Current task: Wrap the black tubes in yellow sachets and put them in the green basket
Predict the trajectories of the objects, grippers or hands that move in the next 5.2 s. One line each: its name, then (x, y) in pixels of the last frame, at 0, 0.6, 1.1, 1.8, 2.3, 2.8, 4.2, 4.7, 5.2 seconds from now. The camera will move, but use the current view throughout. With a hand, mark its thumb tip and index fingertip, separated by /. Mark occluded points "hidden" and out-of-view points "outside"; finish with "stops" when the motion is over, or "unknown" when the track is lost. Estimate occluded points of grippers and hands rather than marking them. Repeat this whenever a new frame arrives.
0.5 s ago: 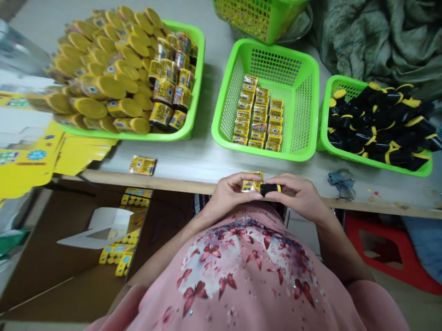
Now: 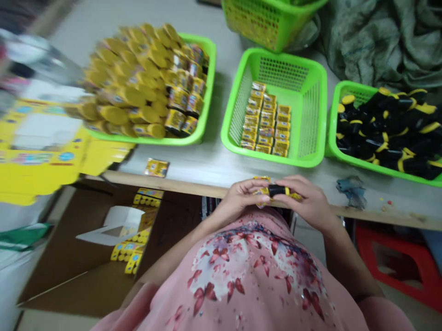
black tube with yellow cap: (278, 190) (294, 188) (297, 189) (282, 189) (279, 190) (272, 195) (271, 192) (262, 188) (278, 86)
yellow printed sachet: (262, 191) (266, 194) (269, 195) (270, 195) (265, 192) (269, 199) (269, 195) (261, 188) (278, 86)
left hand: (272, 199)/(270, 186) (273, 197)/(272, 177) (270, 197)/(268, 195) (273, 199)/(272, 192) (277, 200)/(271, 190) (274, 194)/(276, 192) (279, 193)/(275, 187) (270, 196)/(269, 172) (231, 176)/(230, 169)
right hand: (279, 198)/(275, 186) (277, 201)/(273, 194) (293, 195)/(300, 183) (288, 189)/(288, 182) (280, 194)/(283, 187) (283, 194)/(276, 188) (269, 200)/(271, 181) (281, 195)/(260, 184) (280, 90)/(278, 84)

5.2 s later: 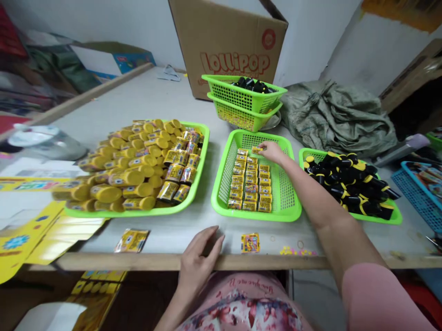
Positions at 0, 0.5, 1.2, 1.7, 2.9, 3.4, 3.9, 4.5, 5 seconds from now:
black tube with yellow cap: hidden hidden hidden hidden (324, 176) (276, 242) (267, 240) (264, 251) (265, 243)
yellow printed sachet: (250, 243) (250, 243) (250, 243) (252, 246) (259, 252) (264, 255) (255, 252) (259, 260) (264, 251)
left hand: (220, 239)/(219, 230) (221, 238)/(221, 231) (225, 239)/(225, 233) (237, 246)/(236, 239) (256, 254)/(255, 250) (264, 257)/(262, 251) (264, 254)/(262, 243) (266, 256)/(266, 250) (267, 245)/(266, 239)
right hand: (260, 153)/(257, 149) (267, 162)/(263, 158) (328, 234)/(334, 230) (259, 243)/(253, 243) (319, 184)/(321, 173) (275, 250)/(273, 232) (266, 251)/(267, 231) (272, 252)/(263, 238) (262, 257)/(268, 231)

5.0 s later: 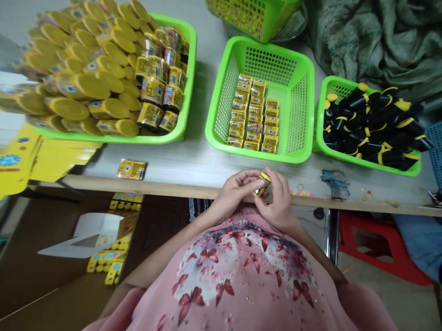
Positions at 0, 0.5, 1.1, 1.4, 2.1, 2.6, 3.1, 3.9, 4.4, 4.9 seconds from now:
black tube with yellow cap: (263, 181) (262, 188) (248, 182) (275, 102) (273, 96) stops
yellow printed sachet: (261, 187) (260, 191) (247, 182) (275, 102) (273, 96) stops
black tube with yellow cap: hidden hidden hidden hidden hidden hidden hidden (276, 175) (267, 177) (259, 176)
left hand: (265, 182)/(264, 178) (265, 189)/(264, 186) (264, 191)/(261, 169) (236, 180)/(233, 169) (231, 173)/(232, 168) (252, 183)/(249, 183) (256, 181)/(252, 182) (256, 184)/(254, 188) (255, 188)/(253, 182) (258, 186)/(253, 178)
right hand: (258, 194)/(267, 169) (260, 196)/(267, 176) (266, 195)/(247, 179) (277, 113)/(273, 102) (261, 174)/(252, 170) (253, 186)/(246, 179) (335, 120)/(345, 114) (282, 173)/(277, 167) (273, 175)/(270, 168) (260, 182)/(266, 168)

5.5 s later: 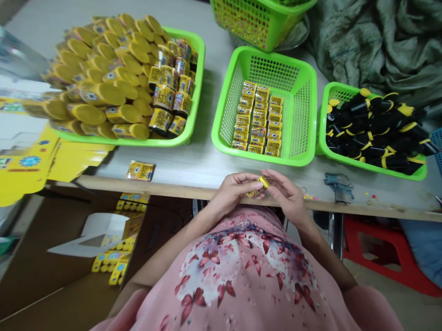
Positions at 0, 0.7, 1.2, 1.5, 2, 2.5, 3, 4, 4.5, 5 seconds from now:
black tube with yellow cap: (262, 184) (268, 178) (263, 189) (260, 183) (288, 84) (278, 93) stops
yellow printed sachet: (257, 190) (266, 181) (262, 192) (258, 183) (288, 84) (278, 93) stops
black tube with yellow cap: hidden hidden hidden hidden hidden hidden hidden hidden (369, 98) (279, 182)
yellow printed sachet: (255, 179) (255, 179) (255, 179) (255, 179) (255, 179) (255, 179) (255, 183) (258, 185) (258, 185) (261, 191)
left hand: (266, 186)/(266, 181) (269, 186)/(265, 171) (268, 188)/(268, 186) (268, 190)/(266, 177) (231, 177)/(230, 168) (230, 173)/(231, 167) (241, 180)/(241, 176) (260, 183)/(251, 182) (259, 185)/(253, 184) (262, 191)/(258, 186)
right hand: (268, 189)/(263, 174) (261, 194)/(271, 170) (261, 200)/(268, 176) (264, 197)/(257, 174) (286, 94)/(280, 86) (279, 98)/(272, 92) (258, 186)/(254, 186) (345, 128)/(339, 118) (371, 104)/(371, 94) (284, 186)/(276, 176)

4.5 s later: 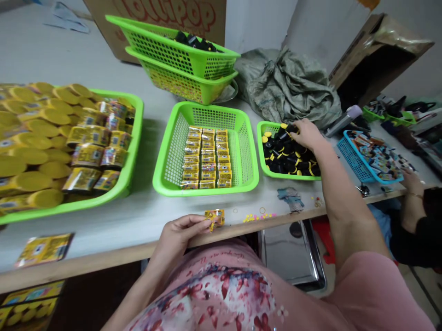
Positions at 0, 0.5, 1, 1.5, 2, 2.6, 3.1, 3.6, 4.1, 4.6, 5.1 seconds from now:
black tube with yellow cap: (291, 129) (231, 212) (221, 217) (221, 217) (222, 211) (217, 217) (219, 210) (217, 223) (217, 212) (212, 212) (214, 197)
yellow printed sachet: (213, 221) (218, 225) (208, 224) (205, 221) (206, 218) (213, 223) (218, 214) (215, 226) (216, 213) (211, 213) (213, 197)
left hand: (214, 220)/(209, 220) (217, 226)/(215, 220) (218, 227)/(215, 217) (221, 225)/(217, 216) (221, 221)/(215, 211) (217, 221)/(221, 214) (219, 216)/(218, 205) (221, 222)/(223, 218) (223, 218)/(218, 204) (218, 219)/(213, 206) (206, 222)/(199, 200)
right hand: (293, 133)/(292, 126) (235, 215)/(229, 206) (225, 219)/(215, 214) (226, 219)/(214, 215) (224, 218)/(218, 198) (225, 218)/(214, 209) (218, 225)/(219, 200) (220, 231)/(216, 209) (220, 223)/(216, 204) (217, 223)/(210, 207) (225, 194)/(210, 188)

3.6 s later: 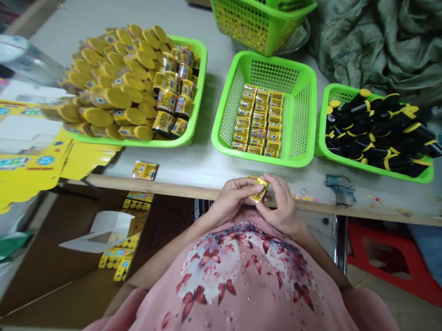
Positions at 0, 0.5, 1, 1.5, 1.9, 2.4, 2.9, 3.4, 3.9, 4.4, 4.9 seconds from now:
black tube with yellow cap: (260, 188) (261, 179) (257, 177) (263, 163) (291, 147) (286, 151) stops
yellow printed sachet: (258, 191) (259, 180) (255, 178) (262, 163) (291, 147) (286, 151) stops
left hand: (266, 189)/(266, 186) (266, 186)/(262, 172) (262, 185)/(257, 172) (250, 185)/(246, 163) (232, 175)/(231, 167) (232, 173)/(232, 167) (238, 180)/(239, 177) (257, 181)/(254, 185) (258, 182)/(253, 182) (258, 188)/(253, 187) (259, 185)/(255, 185)
right hand: (260, 197)/(264, 175) (261, 190)/(264, 170) (259, 189)/(259, 171) (274, 162)/(261, 153) (300, 143)/(282, 141) (263, 186)/(258, 182) (261, 186)/(251, 182) (277, 186)/(270, 176) (355, 189)/(351, 194) (400, 123)/(404, 111) (384, 118)/(393, 105)

